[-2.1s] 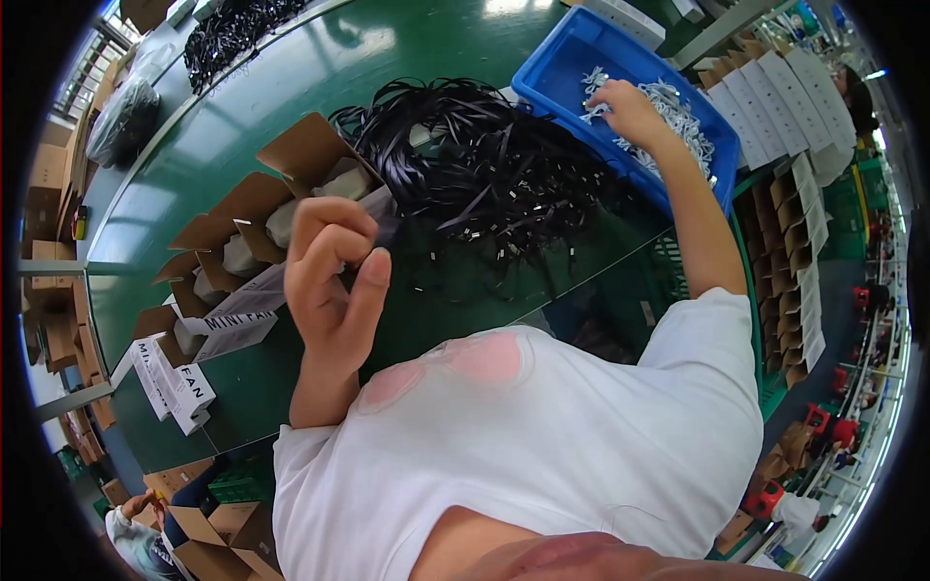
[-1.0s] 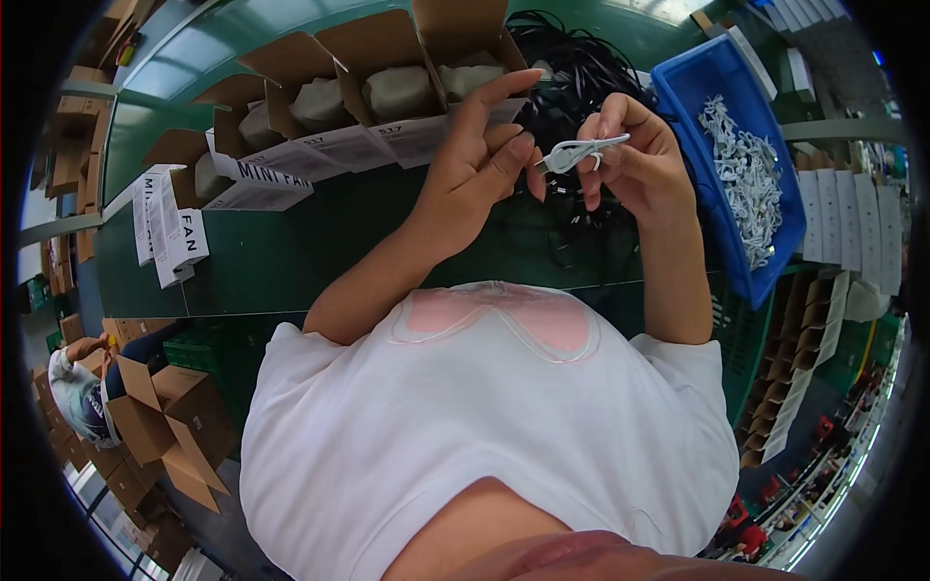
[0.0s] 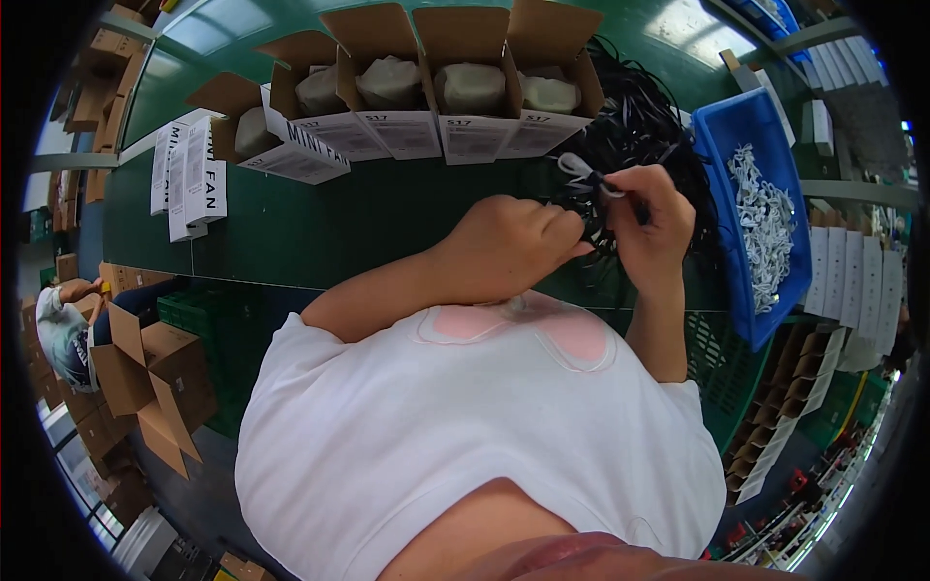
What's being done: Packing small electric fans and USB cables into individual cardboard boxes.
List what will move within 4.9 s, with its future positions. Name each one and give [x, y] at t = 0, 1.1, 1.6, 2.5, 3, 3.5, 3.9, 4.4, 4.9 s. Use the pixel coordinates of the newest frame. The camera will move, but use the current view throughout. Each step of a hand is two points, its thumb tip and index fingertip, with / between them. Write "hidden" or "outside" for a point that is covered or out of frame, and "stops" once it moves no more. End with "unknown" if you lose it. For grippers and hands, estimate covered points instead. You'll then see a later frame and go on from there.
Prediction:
mini fan box: [280, 141] [280, 141] [280, 141] [280, 141] [280, 141] [285, 186] [265, 224] [256, 242] [259, 215]
coiled white USB cable: [584, 173] [566, 186] [551, 100] hidden hidden hidden hidden hidden hidden
black lanyard: [599, 189] [601, 175] [577, 97] hidden hidden hidden hidden hidden hidden
left hand: [568, 244]/[562, 241] [527, 176]/[534, 156] [560, 76]/[543, 66] [554, 56]/[543, 44] [177, 136]/[158, 86] [330, 221]/[297, 164] [308, 226]/[274, 175] [338, 218]/[328, 190] [364, 217]/[335, 162]
right hand: [588, 260]/[594, 246] [600, 198]/[624, 179] [594, 114]/[603, 83] [560, 133]/[555, 116] [587, 200]/[585, 193] [470, 224]/[450, 206] [370, 217]/[328, 208] [384, 205]/[340, 170] [384, 197]/[340, 176]

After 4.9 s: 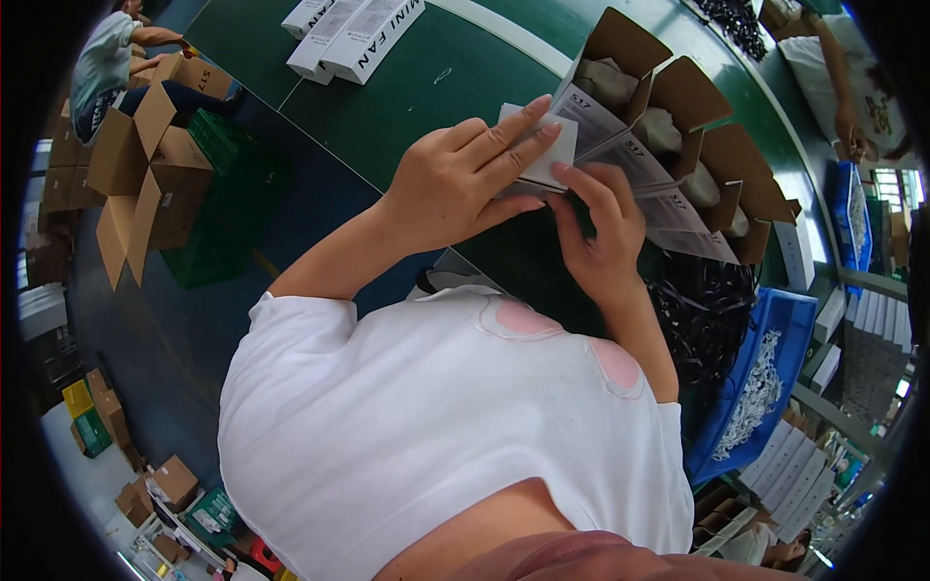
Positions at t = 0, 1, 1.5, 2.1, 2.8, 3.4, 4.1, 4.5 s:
mini fan box: [535, 148] [357, 21] stops
mini fan box: [600, 90] [607, 91] [563, 147] [565, 161] [467, 61] [357, 30] stops
mini fan box: [654, 137] [654, 137] [654, 137] [654, 137] [654, 137] [657, 138] [630, 171] [634, 162]
left hand: [518, 196]/[550, 139] [591, 125]/[588, 43] [563, 149]/[568, 90] [561, 181]/[585, 139] [457, 105]/[439, 44] [618, 190]/[636, 103] [604, 173]/[628, 136] [607, 174]/[636, 158]
right hand: [561, 199]/[561, 160] [609, 225]/[620, 199] [571, 197]/[580, 156] [576, 206]/[603, 161] [574, 229]/[582, 178] [616, 262]/[631, 229] [603, 219]/[616, 184] [615, 203]/[661, 164]

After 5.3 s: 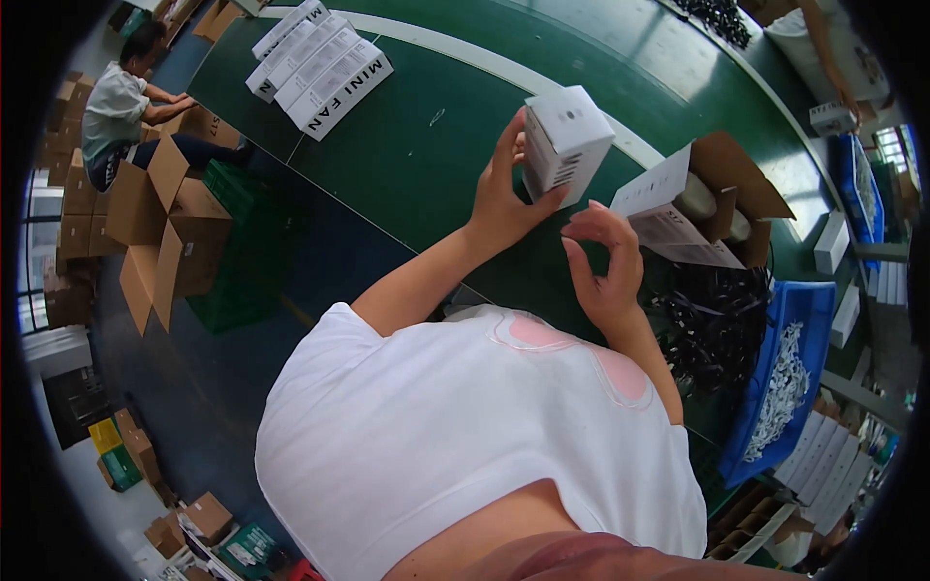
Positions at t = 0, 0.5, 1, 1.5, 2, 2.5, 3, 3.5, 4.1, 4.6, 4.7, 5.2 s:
mini fan box: [567, 142] [338, 114] [326, 84] stops
mini fan box: [677, 206] [677, 206] [656, 236] [658, 227] [666, 215] [631, 196] [364, 101] [370, 120] stops
mini fan box: [734, 232] [734, 232] [734, 232] [734, 232] [734, 232] [734, 232] [734, 232] [723, 228] [720, 232] [688, 192] [642, 167] [416, 72]
left hand: [557, 194]/[519, 115] [427, 85]/[406, 47] [613, 254]/[649, 181] [636, 226]/[652, 177] [642, 235]/[668, 195] [618, 246]/[615, 160] [365, 112]/[347, 73] [705, 192]/[716, 167] [698, 239]/[727, 212] [657, 231]/[662, 152] [639, 197]/[629, 107] [462, 71]/[452, 28]
right hand: [566, 243]/[591, 200] [637, 281]/[664, 252] [647, 275]/[682, 252] [630, 263]/[658, 235] [638, 251]/[684, 223] [621, 243]/[646, 217] [756, 282]/[772, 268] [705, 255]/[742, 232] [701, 255]/[742, 236] [675, 238]/[695, 223] [723, 274]/[745, 267] [652, 427]/[643, 431]

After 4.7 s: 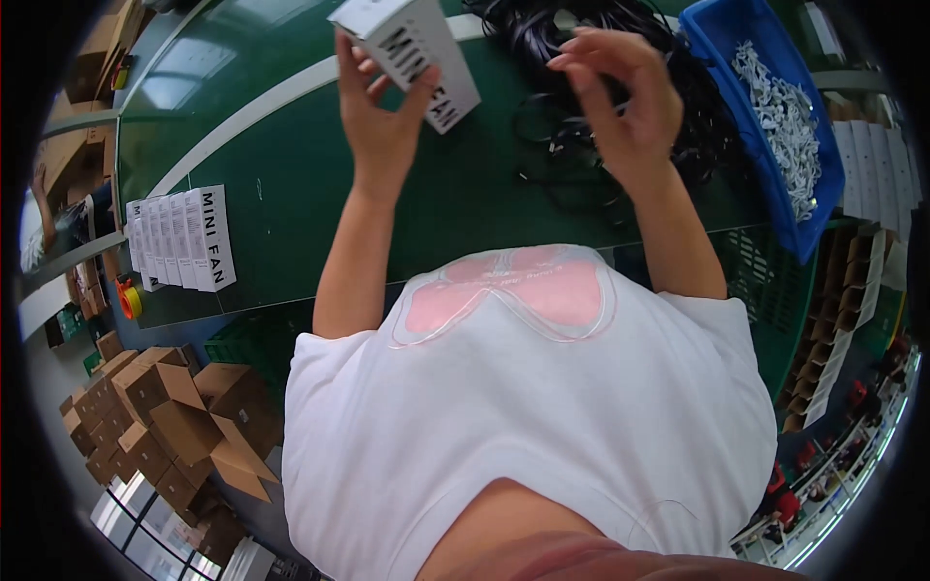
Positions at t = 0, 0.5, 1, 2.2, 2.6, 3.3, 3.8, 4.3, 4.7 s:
mini fan box: [410, 58] [223, 177] [225, 204] stops
mini fan box: outside outside outside outside outside [337, 23] [324, 161] [314, 152] [314, 152]
mini fan box: hidden hidden hidden outside outside outside [377, 102] stops
left hand: [438, 81]/[348, 32] [237, 148]/[200, 135] [568, 172]/[584, 114] [512, 61]/[527, 31] outside [374, 143]/[321, 111] [399, 214]/[327, 199] [583, 236]/[617, 196] [588, 245]/[619, 196]
right hand: [566, 69]/[574, 38] [678, 261]/[676, 269] [754, 190]/[741, 196] outside outside [450, 84]/outside [484, 108]/[447, 62] [634, 276]/[628, 256] [636, 257]/[651, 235]

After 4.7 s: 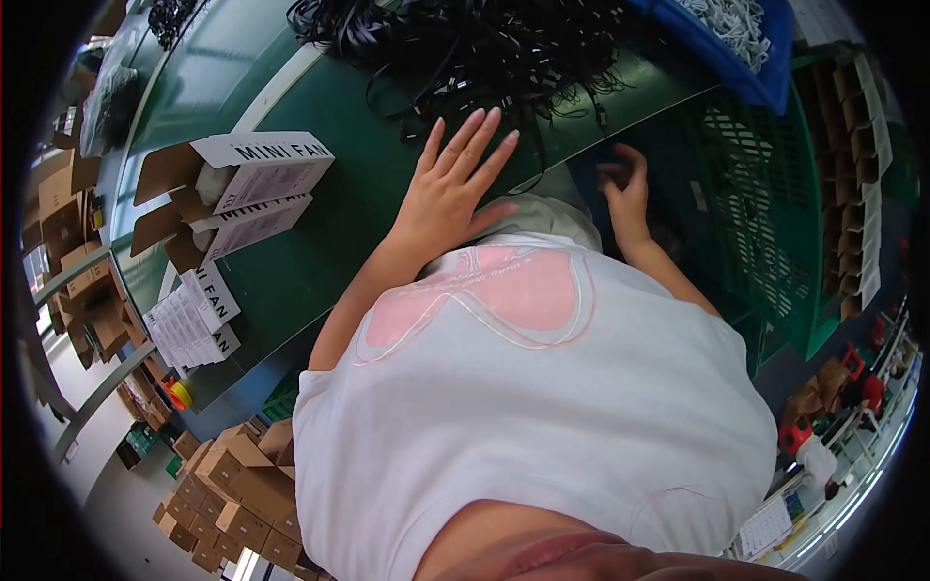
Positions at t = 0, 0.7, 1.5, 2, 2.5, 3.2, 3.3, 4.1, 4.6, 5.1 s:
black lanyard: hidden [507, 49] hidden hidden outside [394, 107] [397, 107] [374, 87] [419, 122] [355, 123]
coiled white USB cable: hidden hidden hidden hidden hidden hidden outside [452, 2] [431, 175] [331, 134]
left hand: [506, 189]/[507, 126] [504, 57]/[492, 35] unknown
right hand: [595, 179]/[602, 149] [520, 57]/[489, 29] unknown

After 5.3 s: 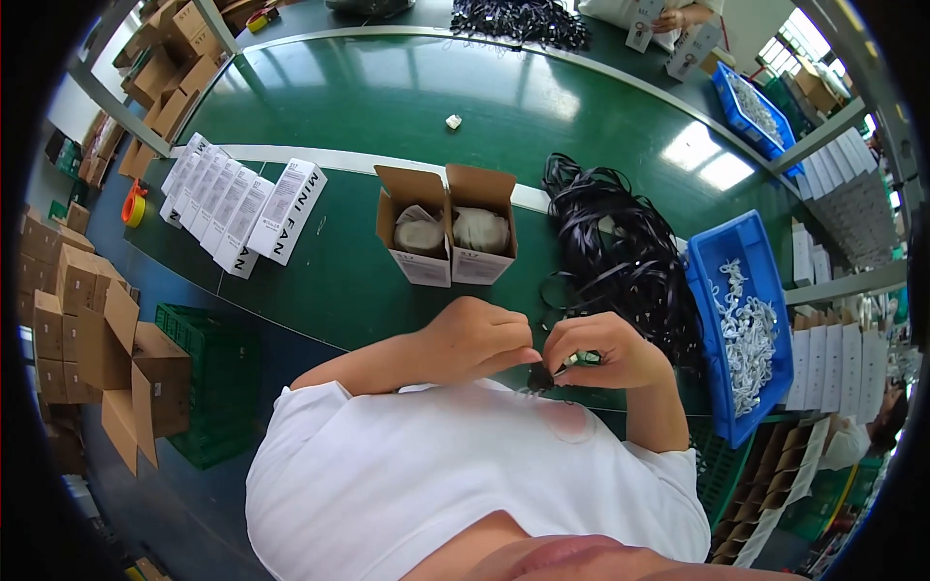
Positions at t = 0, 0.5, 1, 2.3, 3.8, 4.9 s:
black lanyard: [542, 376] [479, 264] [420, 243] hidden hidden hidden
coiled white USB cable: [578, 359] [453, 276] [405, 245] hidden hidden hidden
black lanyard: hidden hidden hidden hidden [701, 180] [572, 294]
left hand: [530, 351]/[519, 344] [419, 225]/[393, 195] [410, 230]/[410, 215] [412, 226]/[432, 195] [693, 293]/[700, 250] [611, 249]/[596, 257]
right hand: [556, 366]/[556, 359] [487, 275]/[485, 250] [444, 238]/[432, 231] [433, 261]/[428, 247] [840, 144]/[818, 125] [723, 270]/[717, 256]

